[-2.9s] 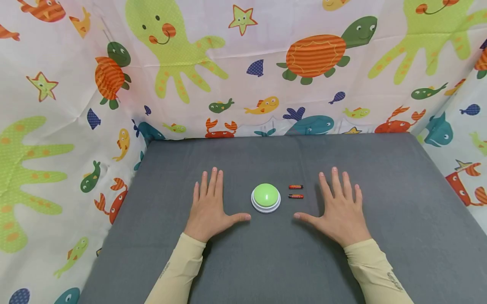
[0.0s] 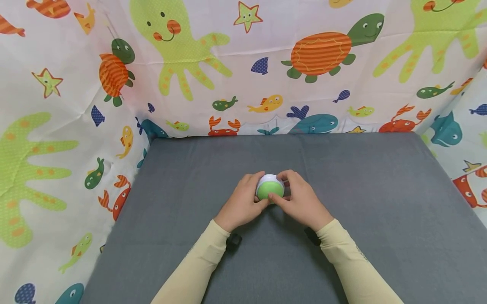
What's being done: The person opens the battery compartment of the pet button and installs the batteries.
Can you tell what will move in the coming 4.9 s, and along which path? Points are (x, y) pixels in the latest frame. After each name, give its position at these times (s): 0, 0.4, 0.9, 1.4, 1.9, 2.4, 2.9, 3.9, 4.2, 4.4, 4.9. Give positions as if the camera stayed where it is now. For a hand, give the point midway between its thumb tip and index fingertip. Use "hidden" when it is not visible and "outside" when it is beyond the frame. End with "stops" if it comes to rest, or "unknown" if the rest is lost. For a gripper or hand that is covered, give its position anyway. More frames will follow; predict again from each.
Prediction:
red and black battery: (300, 185) (300, 185) (300, 185) (300, 185) (300, 185) (300, 185) (300, 185) (300, 185) (298, 184) (299, 186) (280, 193)
white battery cover: hidden hidden (270, 199) (270, 201) (269, 202) (270, 201) (269, 199) (324, 207) stops
left hand: (269, 186) (268, 194) (271, 197) stops
right hand: (274, 188) (274, 191) (276, 204) (272, 203) (271, 204) (272, 203) (272, 206) (312, 187) (300, 183) (301, 186) (282, 195)

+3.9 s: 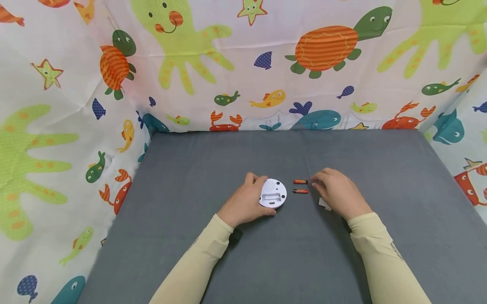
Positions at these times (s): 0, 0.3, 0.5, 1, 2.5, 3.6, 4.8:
red and black battery: (301, 182) (299, 181) (301, 183) (282, 190) (272, 198) (273, 196) hidden
red and black battery: (301, 191) (301, 191) (301, 191) hidden hidden (299, 191) (271, 199)
right hand: (314, 184) (301, 180) (303, 183) (284, 192) (283, 194) (300, 191) (270, 201)

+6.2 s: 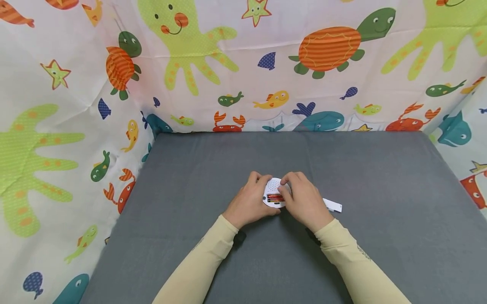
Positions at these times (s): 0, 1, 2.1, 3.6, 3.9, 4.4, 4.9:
white battery cover: (333, 205) (331, 204) (274, 197) stops
right hand: (283, 187) (332, 211) (282, 202) (285, 196) (281, 193) (286, 192) (285, 192)

